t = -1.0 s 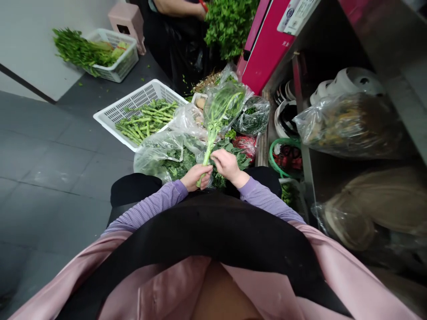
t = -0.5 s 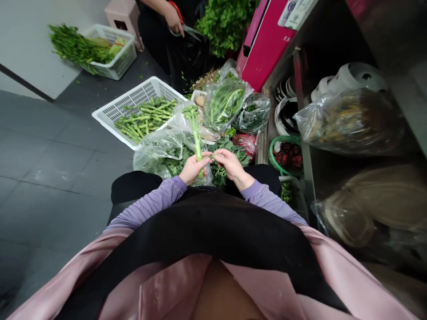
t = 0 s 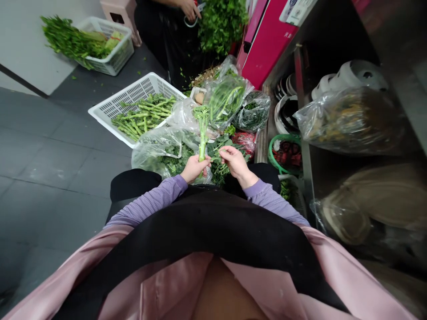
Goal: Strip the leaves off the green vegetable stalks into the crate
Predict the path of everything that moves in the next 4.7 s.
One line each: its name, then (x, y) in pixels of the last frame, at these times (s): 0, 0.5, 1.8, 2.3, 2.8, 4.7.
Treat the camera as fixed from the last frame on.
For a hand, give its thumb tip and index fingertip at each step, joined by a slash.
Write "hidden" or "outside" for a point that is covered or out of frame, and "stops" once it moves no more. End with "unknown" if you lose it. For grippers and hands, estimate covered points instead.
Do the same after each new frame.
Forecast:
broccolini stalk: (203, 138) (213, 144) (221, 148) (220, 148) (222, 154) hidden
left hand: (212, 162)/(211, 161) (212, 169)/(213, 167) (209, 169)/(209, 169) (206, 166)/(202, 162) (219, 177)/(214, 178) unknown
right hand: (221, 151)/(222, 151) (217, 152)/(218, 155) (212, 159)/(217, 162) (228, 142)/(231, 145) (234, 145)/(237, 145) unknown

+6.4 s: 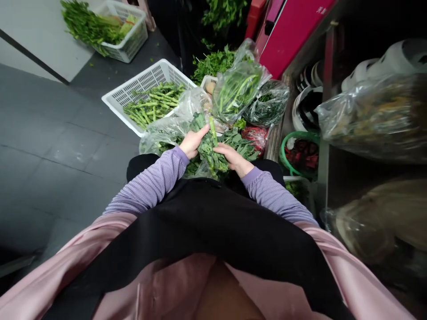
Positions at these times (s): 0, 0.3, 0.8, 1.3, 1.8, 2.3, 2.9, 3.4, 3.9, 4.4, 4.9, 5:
broccolini stalk: (213, 147) (212, 155) (222, 154) (220, 138) (219, 137) (217, 136) (214, 129) (218, 135) (210, 127) (219, 136) (227, 138) (226, 136)
leafy broccolini stalk: (202, 135) (223, 123) (214, 127) (206, 131) (205, 130) (204, 135) (197, 130) (200, 128) (188, 127) (202, 140) (201, 133) (201, 130)
left hand: (211, 124)/(211, 129) (218, 130)/(215, 130) unknown
right hand: (212, 150)/(211, 147) (215, 142)/(217, 138) (224, 152)/(219, 156) (224, 142)/(227, 136) (222, 134)/(224, 138) (227, 130)/(227, 134) (222, 152)/(226, 155) (217, 131)/(217, 140) (223, 157)/(229, 149) (225, 128)/(228, 131) (235, 137)/(240, 135) (234, 137)/(242, 133)

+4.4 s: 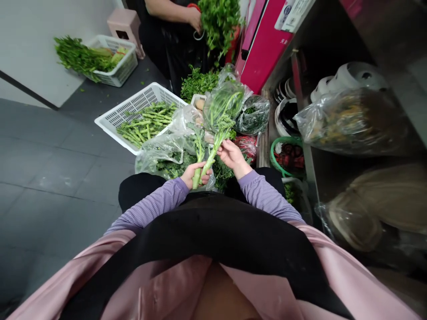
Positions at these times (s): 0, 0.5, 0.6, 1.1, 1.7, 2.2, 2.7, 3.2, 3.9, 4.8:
broccolini stalk: (216, 148) (223, 149) (221, 146) (223, 146) (221, 145) (222, 148) (220, 154) (221, 160) (217, 148) hidden
leafy broccolini stalk: (199, 153) (198, 146) (197, 144) (196, 143) (198, 143) (196, 144) (205, 156) (208, 155) (191, 146) (166, 115)
left hand: (207, 163)/(214, 162) (212, 165)/(211, 160) (212, 164)/(209, 159) (214, 166)/(213, 159) (205, 163)/(204, 164) (211, 166)/(207, 161) (210, 171)/(217, 174) (209, 174)/(216, 179) (210, 164)/(209, 161) (181, 121)/(182, 125)
right hand: (220, 139)/(223, 142) (229, 147)/(234, 145) (229, 147)/(235, 143) (226, 146)/(228, 146) (232, 145)/(231, 146) (230, 148)/(231, 146) (231, 143)/(233, 145) (230, 149)/(232, 144) (230, 142)/(233, 141) unknown

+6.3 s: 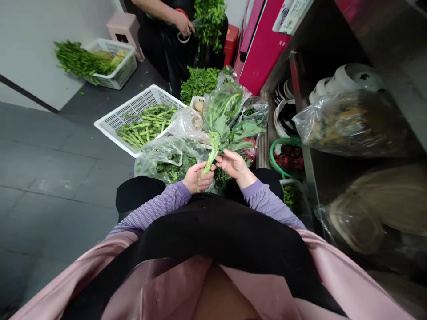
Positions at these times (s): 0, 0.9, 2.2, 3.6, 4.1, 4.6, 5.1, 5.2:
thick broccolini stalk: hidden hidden hidden (186, 171) (174, 145) (213, 144) (210, 154) (193, 152)
left hand: (207, 162)/(211, 169) (206, 165)/(204, 178) (185, 172)/(184, 166) (179, 163)/(178, 160) (178, 169)/(176, 164) (214, 166)/(211, 165) (208, 162)/(207, 166) (196, 156)/(202, 159)
right hand: (220, 149)/(219, 155) (212, 156)/(215, 160) (213, 162)/(214, 157) (192, 148)/(193, 147) (194, 152)/(197, 149) (219, 140)/(216, 146) (208, 159)/(207, 159) (218, 152)/(214, 155)

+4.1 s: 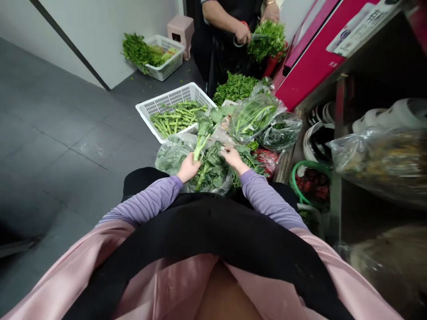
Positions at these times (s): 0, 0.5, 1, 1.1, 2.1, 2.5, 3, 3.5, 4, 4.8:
thick broccolini stalk: (203, 139) (240, 146) (234, 155) (219, 149) (235, 153) (239, 158) (239, 153) (239, 162) (242, 168) (243, 158)
left hand: (200, 162)/(199, 157) (237, 167)/(233, 166) (231, 162)/(229, 166) (222, 154)/(226, 158) (224, 162)/(223, 175) (227, 167)/(223, 181) (231, 165)/(228, 175) (232, 173)/(228, 180) (231, 175)/(226, 188) (231, 175)/(223, 178)
right hand: (219, 150)/(221, 148) (247, 145)/(243, 149) (232, 159)/(230, 160) (244, 155)/(238, 157) (245, 147)/(245, 153) (235, 158)/(242, 165) (238, 172)/(242, 176) (253, 146)/(251, 153) (250, 156)/(250, 155) (246, 161)/(247, 160)

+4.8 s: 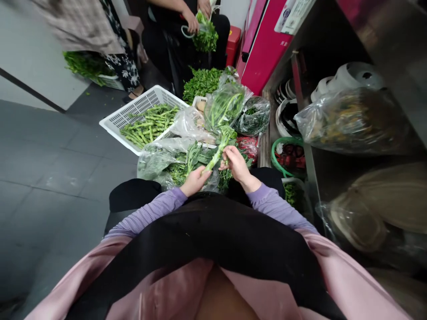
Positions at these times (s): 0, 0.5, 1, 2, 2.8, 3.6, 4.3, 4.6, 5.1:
thick broccolini stalk: (219, 153) (186, 150) (189, 162) (204, 157) (208, 161) (220, 175) (208, 161) stops
left hand: (211, 172)/(205, 177) (189, 150)/(192, 159) (194, 171)/(192, 170) (204, 160)/(207, 166) (204, 163)/(206, 172) (213, 178)/(212, 186) (204, 163)/(205, 175) (209, 165)/(208, 172) (206, 163)/(210, 174)
right hand: (222, 155)/(223, 154) (214, 162)/(216, 163) (220, 161)/(219, 156) (220, 153)/(226, 158) (215, 147)/(222, 156) (207, 171)/(213, 174) (217, 143)/(223, 153) (214, 157)/(215, 158) (214, 152)/(216, 154)

